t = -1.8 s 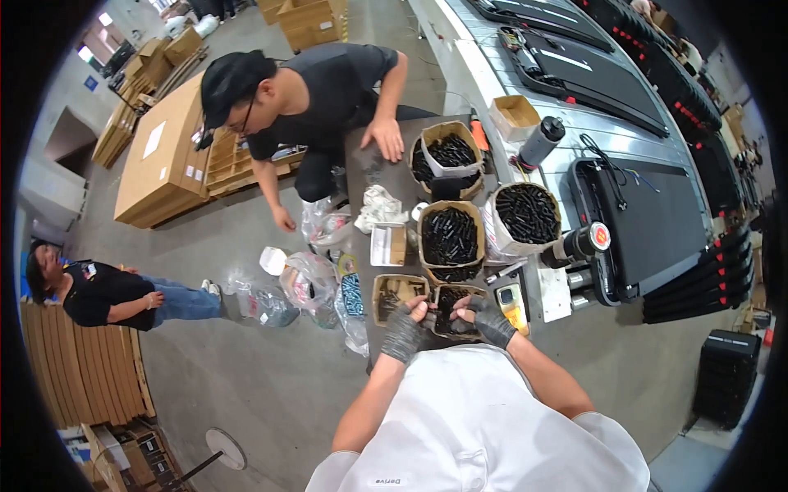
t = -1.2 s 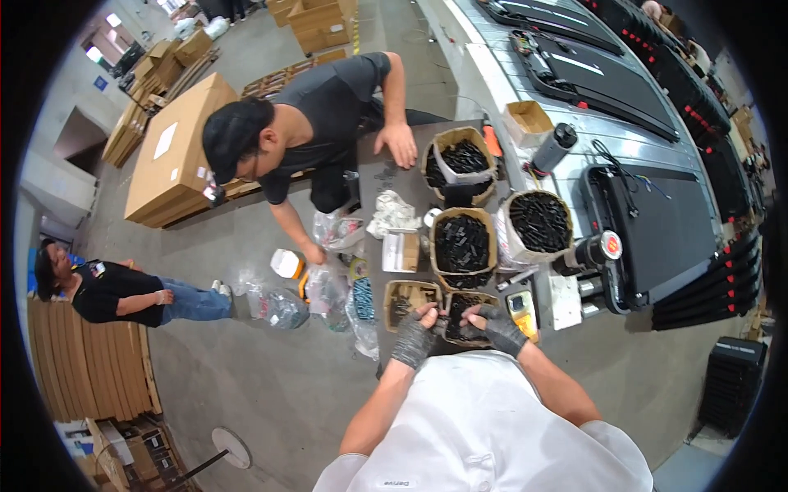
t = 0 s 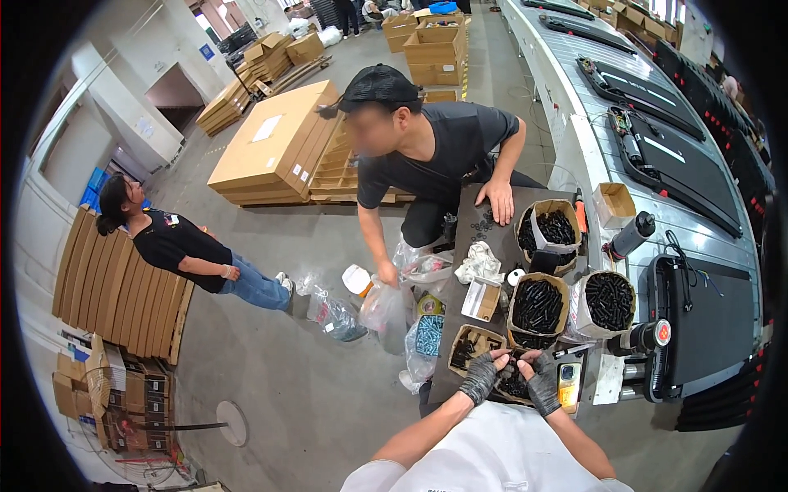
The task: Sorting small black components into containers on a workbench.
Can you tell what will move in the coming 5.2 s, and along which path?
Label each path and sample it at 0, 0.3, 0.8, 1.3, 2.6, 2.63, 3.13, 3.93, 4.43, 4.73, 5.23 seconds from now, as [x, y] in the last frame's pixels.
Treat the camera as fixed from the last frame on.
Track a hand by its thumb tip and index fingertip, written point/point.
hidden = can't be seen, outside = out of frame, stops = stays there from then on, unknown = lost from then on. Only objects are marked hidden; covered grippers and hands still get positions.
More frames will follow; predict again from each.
black bolt: [511, 355] [510, 359] [509, 363] [516, 366] [518, 359] [518, 358] [531, 320] [537, 299] hidden hidden hidden
left hand: [507, 356]/[510, 351] [508, 356]/[511, 352] [504, 361]/[509, 359] [511, 369]/[514, 366] [513, 360]/[518, 353] [514, 360]/[518, 353] [501, 349]/[504, 343] [473, 363]/[476, 359] [492, 354]/[485, 346] [488, 354]/[482, 348] [479, 357]/[475, 354]
right hand: [522, 362]/[523, 359] [514, 369]/[518, 363] [536, 353]/[535, 343] [527, 359]/[524, 358] [526, 364]/[525, 356] [525, 364]/[525, 356] [537, 326]/[536, 319] [539, 302]/[540, 293] [534, 382]/[536, 375] [535, 389]/[536, 384] [553, 397]/[551, 398]

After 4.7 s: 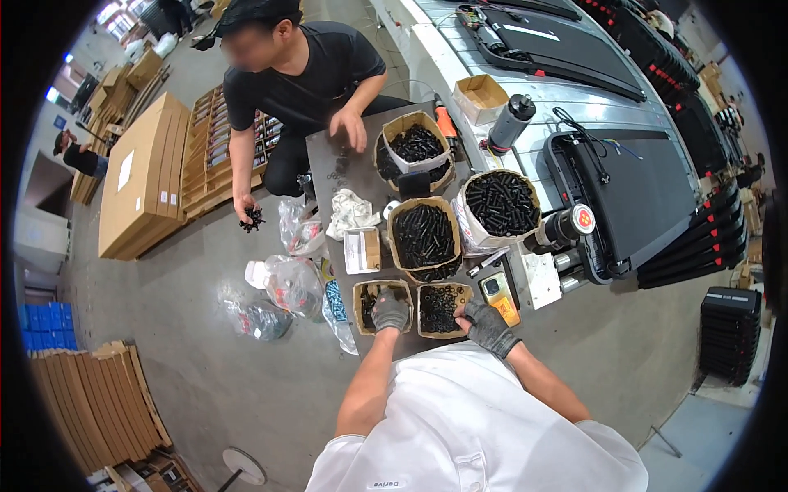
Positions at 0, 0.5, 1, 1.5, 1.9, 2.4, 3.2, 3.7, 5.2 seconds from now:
left hand: [399, 297]/[391, 294] [392, 304]/[388, 302] [395, 305]/[393, 299] [395, 308]/[391, 300] [394, 305]/[389, 298] [391, 302]/[388, 298] [392, 304]/[388, 297] [391, 306]/[386, 301] [397, 321]/[398, 315]
right hand: [460, 320]/[459, 314] [485, 318]/[485, 318] [512, 335]/[507, 329] [505, 344]/[504, 340] [505, 349]/[506, 346] [518, 384]/[520, 383] [435, 324]/[430, 299] [438, 312]/[432, 308] [439, 314]/[433, 307]

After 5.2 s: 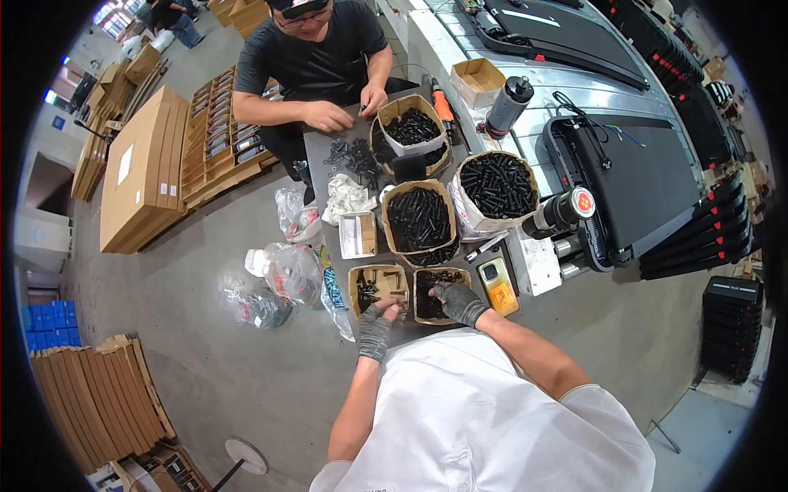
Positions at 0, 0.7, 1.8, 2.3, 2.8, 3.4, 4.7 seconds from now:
black bolt: [398, 304] [398, 307] [415, 302] [413, 299] [411, 295] [408, 294] [419, 291]

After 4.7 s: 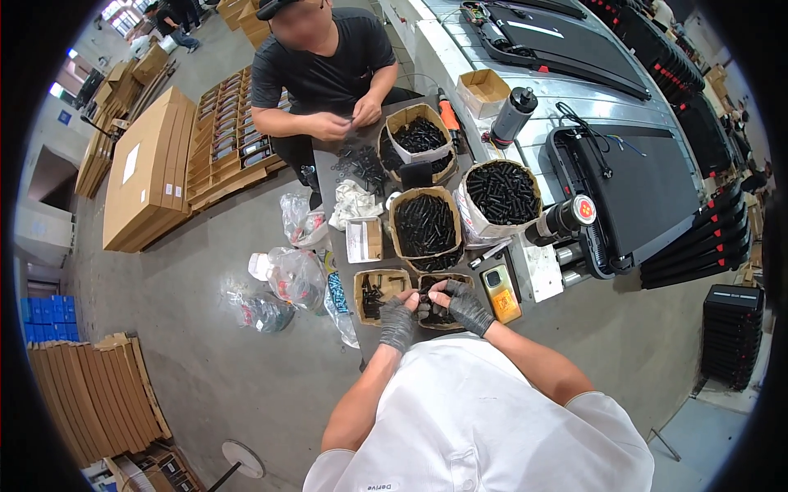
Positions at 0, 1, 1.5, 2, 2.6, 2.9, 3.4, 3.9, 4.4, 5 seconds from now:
black bolt: [424, 296] [411, 301] [392, 308] [396, 307] [426, 306] [429, 303] [432, 301] [434, 299] [434, 294] [434, 292]
small black washer: [427, 296] hidden hidden hidden [447, 302] [445, 302] [441, 300] [438, 297] stops
left hand: [415, 295]/[417, 290] [404, 300]/[409, 296] [384, 312]/[390, 309] [395, 307]/[399, 304] [420, 304]/[423, 302] [421, 304]/[425, 301] [424, 304]/[428, 301] [427, 301]/[432, 297] [429, 299]/[431, 294] [428, 297]/[432, 290]
right hand: [432, 296]/[431, 295] [457, 288]/[442, 286] [458, 301]/[444, 289] [449, 308]/[449, 307] [450, 302]/[451, 301] [448, 305]/[450, 300] [447, 297]/[444, 301] [444, 295]/[441, 294] stops

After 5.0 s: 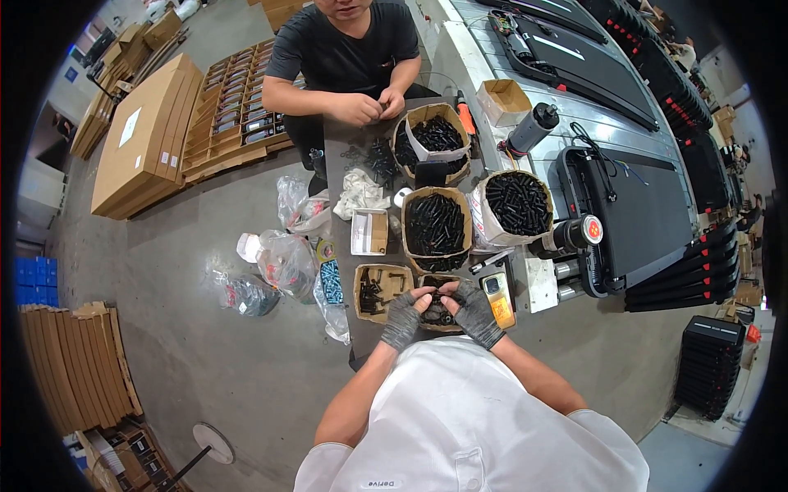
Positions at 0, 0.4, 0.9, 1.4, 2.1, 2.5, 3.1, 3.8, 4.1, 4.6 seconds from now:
black bolt: [436, 293] [436, 297] [442, 289] [427, 228] hidden hidden hidden hidden hidden hidden
left hand: [429, 297]/[433, 291] [434, 300]/[436, 289] [436, 297]/[440, 286] [395, 290]/[393, 281] [373, 310]/[372, 301] [389, 307]/[388, 300] [395, 293]/[389, 291] [390, 296]/[387, 287] [386, 301]/[383, 293] [378, 296]/[378, 291]
right hand: [446, 300]/[443, 291] [445, 300]/[443, 292] [446, 292]/[442, 285] [431, 232]/[431, 226] [426, 222]/[424, 213] [456, 293]/[458, 287] [471, 304]/[472, 300] [433, 323]/[432, 310] [430, 321]/[430, 316] [433, 307]/[432, 300]

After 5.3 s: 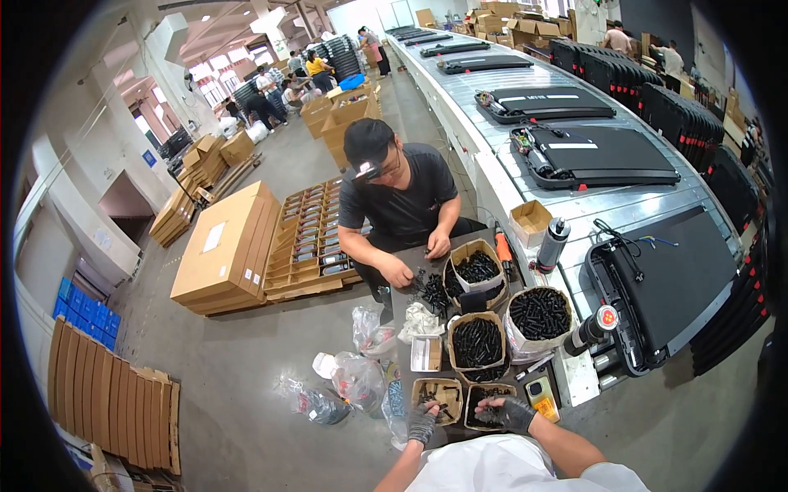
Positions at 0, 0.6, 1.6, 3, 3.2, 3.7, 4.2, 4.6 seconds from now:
black bolt: [441, 406] [456, 402] [475, 402] [480, 398] stops
small black washer: [478, 410] [477, 401] [481, 401] [485, 395] stops
left hand: [436, 406]/[436, 402] [454, 404]/[455, 401] [470, 401]/[471, 398] [474, 399]/[477, 399] stops

